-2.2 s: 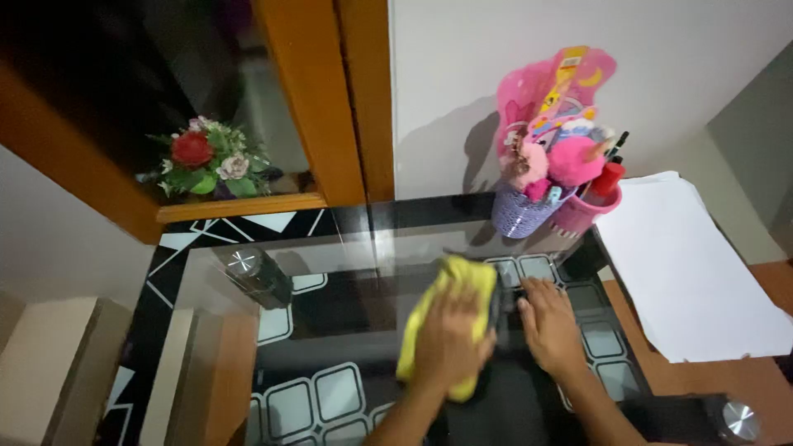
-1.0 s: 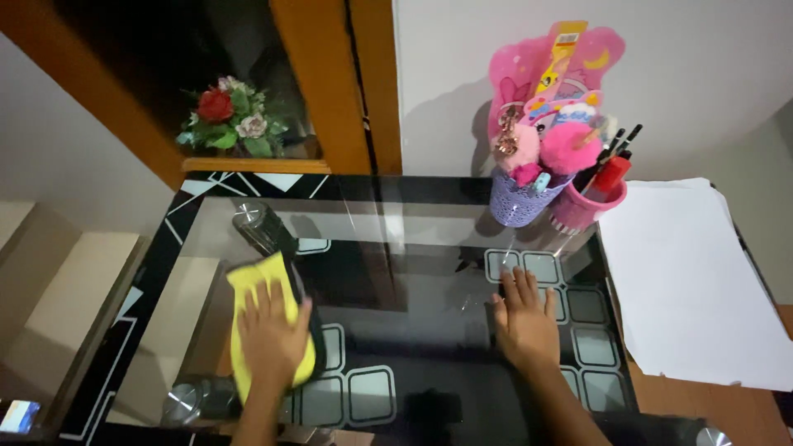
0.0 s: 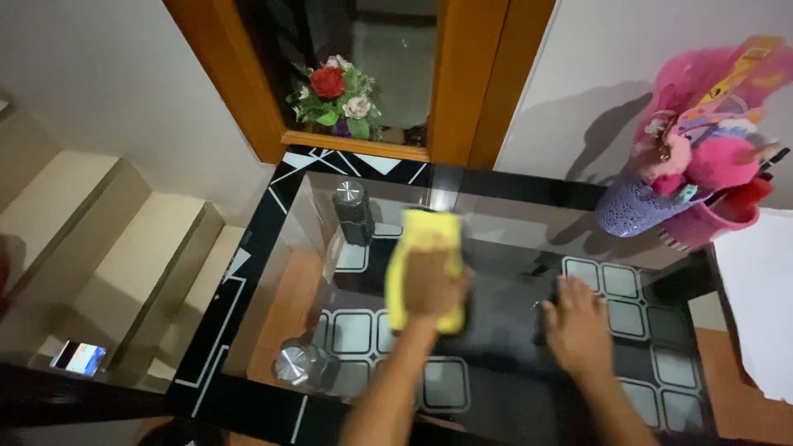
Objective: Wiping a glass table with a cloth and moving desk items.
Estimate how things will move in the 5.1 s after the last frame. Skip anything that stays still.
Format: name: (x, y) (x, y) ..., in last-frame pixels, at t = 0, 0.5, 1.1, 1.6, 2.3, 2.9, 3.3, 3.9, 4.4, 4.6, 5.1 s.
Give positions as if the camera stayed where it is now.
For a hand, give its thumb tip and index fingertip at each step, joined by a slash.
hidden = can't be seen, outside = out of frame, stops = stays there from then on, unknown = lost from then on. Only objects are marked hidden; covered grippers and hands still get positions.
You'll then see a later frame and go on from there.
yellow cleaning cloth: (426, 270) (271, 288) (355, 358) (421, 276) (319, 195) (383, 293) (411, 216) (310, 297) (419, 370) (290, 329) (443, 365)
left hand: (474, 271)/(448, 260) (305, 272)/(269, 247) (402, 376)/(383, 327) (465, 282)/(433, 241) (351, 176)/(316, 162) (426, 305)/(402, 262) (450, 212)/(426, 187) (346, 282)/(313, 256) (469, 390)/(460, 335) (331, 318)/(297, 284) (491, 387)/(475, 331)
right hand: (547, 304)/(567, 276) (512, 296)/(541, 268) (515, 297)/(536, 269) (515, 298)/(538, 271) (518, 247)/(534, 217) (525, 240)/(536, 219) (524, 236)/(535, 216) (534, 263)/(538, 248) (526, 305)/(540, 278) stops

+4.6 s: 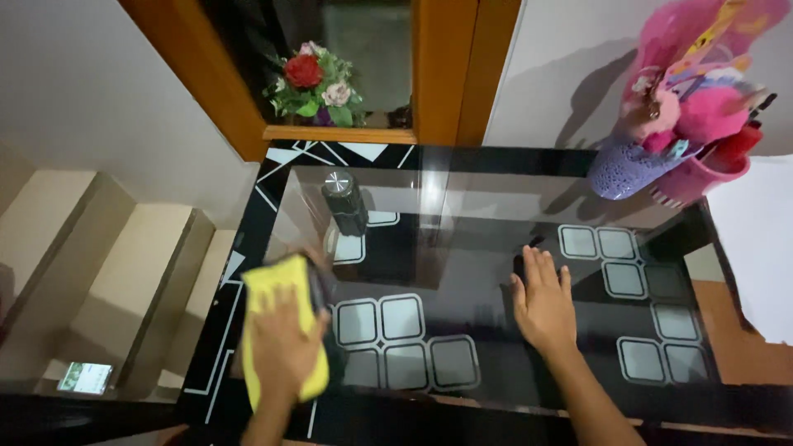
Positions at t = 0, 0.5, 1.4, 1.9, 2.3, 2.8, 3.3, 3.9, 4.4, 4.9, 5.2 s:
yellow cleaning cloth: (285, 330) (444, 346) (370, 350) (451, 286) (297, 302) (436, 338) (312, 269) (215, 359) (399, 396) (412, 301) (517, 410)
left hand: (325, 313)/(287, 284) (493, 362)/(471, 309) (421, 352)/(389, 306) (495, 285)/(472, 248) (337, 284)/(300, 258) (479, 354)/(459, 302) (352, 264)/(315, 240) (262, 339)/(222, 309) (450, 411)/(424, 353) (462, 293)/(421, 263) (580, 442)/(551, 369)
right hand: (515, 278)/(529, 249) (516, 281)/(527, 254) (509, 285)/(525, 252) (508, 285)/(526, 252) (508, 286)/(527, 253) (516, 279)/(525, 250) (503, 282)/(516, 251) (464, 304)/(484, 270) (553, 323)/(565, 291) (596, 333)/(609, 304) (603, 335)/(612, 305)

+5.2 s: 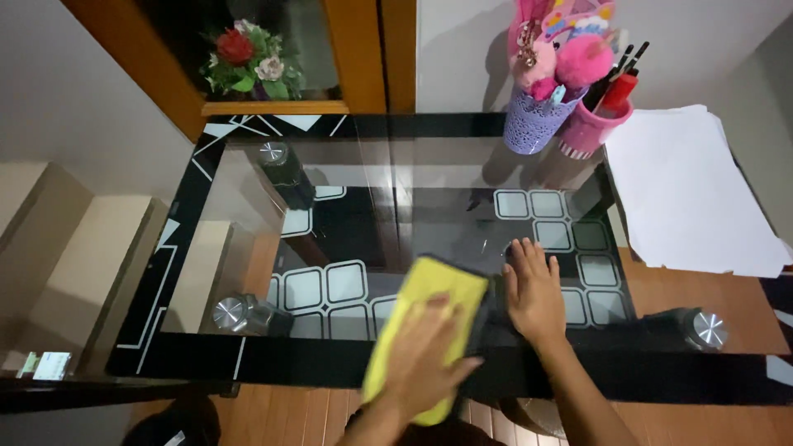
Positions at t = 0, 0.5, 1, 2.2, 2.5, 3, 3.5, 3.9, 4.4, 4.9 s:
yellow cleaning cloth: (425, 338) (367, 239) (211, 306) (225, 138) (340, 178) (262, 164) (386, 223) (326, 177) (423, 189) (251, 242)
left hand: (478, 361)/(458, 301) (416, 231)/(379, 202) (260, 293)/(222, 263) (252, 122)/(234, 104) (369, 176)/(367, 149) (294, 147)/(264, 128) (428, 226)/(411, 190) (359, 161)/(334, 147) (303, 191)/(287, 171) (195, 218)/(166, 198)
right hand: (507, 270)/(517, 244) (503, 267)/(515, 240) (410, 225)/(415, 196) (369, 185)/(380, 160) (391, 174)/(399, 161) (459, 177)/(476, 154) (463, 170)/(470, 152) (460, 170)/(466, 152) (393, 191)/(407, 157) (230, 263)/(215, 241)

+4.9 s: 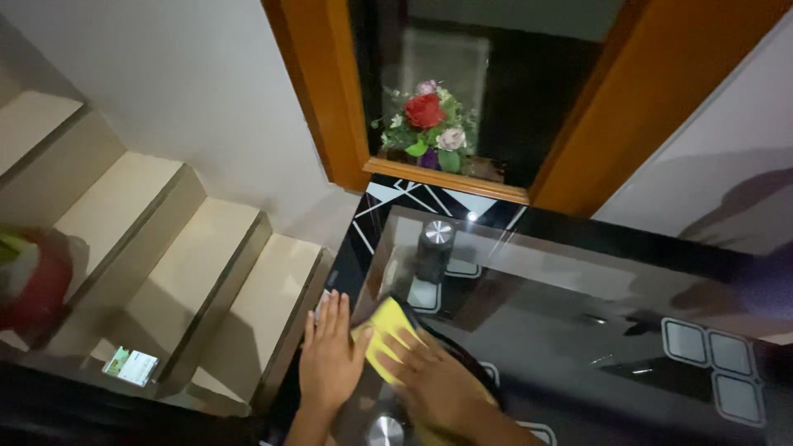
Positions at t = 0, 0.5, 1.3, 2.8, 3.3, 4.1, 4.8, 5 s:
yellow cleaning cloth: (421, 369) (431, 222) (374, 248) (495, 339) (731, 394) (669, 275) (723, 373) (600, 329)
left hand: (368, 330)/(339, 297) (373, 328)/(339, 295) (365, 325)/(330, 291) (422, 318)/(399, 279) (520, 312)/(500, 270) stops
right hand: (396, 392)/(381, 357) (397, 221)/(406, 189) (355, 272)/(353, 238) (471, 337)/(481, 314) (692, 366)/(724, 339) (640, 256)/(669, 236) (690, 354)/(707, 321) (580, 327)/(585, 306)

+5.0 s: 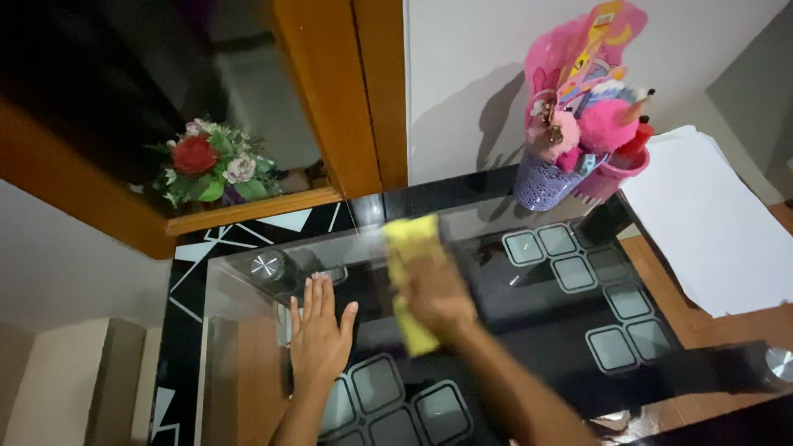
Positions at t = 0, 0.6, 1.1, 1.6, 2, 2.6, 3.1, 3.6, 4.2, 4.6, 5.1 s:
yellow cleaning cloth: (424, 282) (559, 307) outside (445, 384) (621, 369) (542, 442) (483, 353) (592, 309) (486, 348) (360, 280) (402, 272)
left hand: (352, 304)/(322, 275) (352, 307)/(324, 279) (333, 312)/(323, 285) (383, 393)/(354, 358) (394, 397)/(357, 363) (395, 393)/(359, 360) (391, 390)/(356, 360) (395, 392)/(358, 359) (318, 386)/(296, 354) (237, 357)/(212, 331) (233, 359)/(204, 331)
right hand: (403, 290)/(409, 267) (531, 295)/(551, 263) outside/(485, 430) (419, 393)/(426, 354) (593, 362)/(594, 320) outside/(517, 417) (458, 359)/(455, 322) (561, 305)/(569, 267) (469, 359)/(460, 315) (343, 287)/(349, 258) (375, 274)/(382, 236)

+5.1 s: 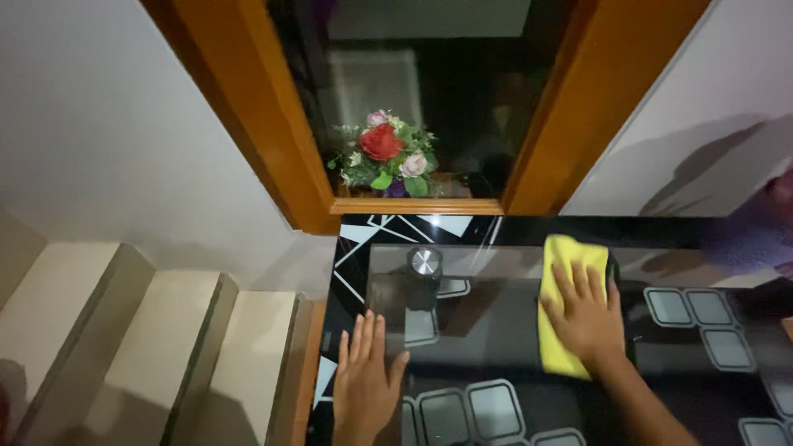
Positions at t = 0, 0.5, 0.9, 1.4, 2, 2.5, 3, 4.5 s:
yellow cleaning cloth: (577, 306) (362, 311) (415, 251) (512, 333) (453, 368) (691, 383) (579, 432) (599, 395)
left hand: (404, 352)/(376, 316) (390, 352)/(356, 311) (388, 348)/(357, 311) (398, 355)/(369, 316) (402, 353)/(372, 316) (405, 359)/(373, 317) (501, 350)/(474, 310) (520, 351)/(490, 313)
right hand: (543, 301)/(558, 263) (350, 335)/(331, 300) (387, 253)/(389, 221) (498, 324)/(504, 294) (435, 367)/(450, 324) (655, 362)/(687, 333) outside (593, 443)/(575, 397)

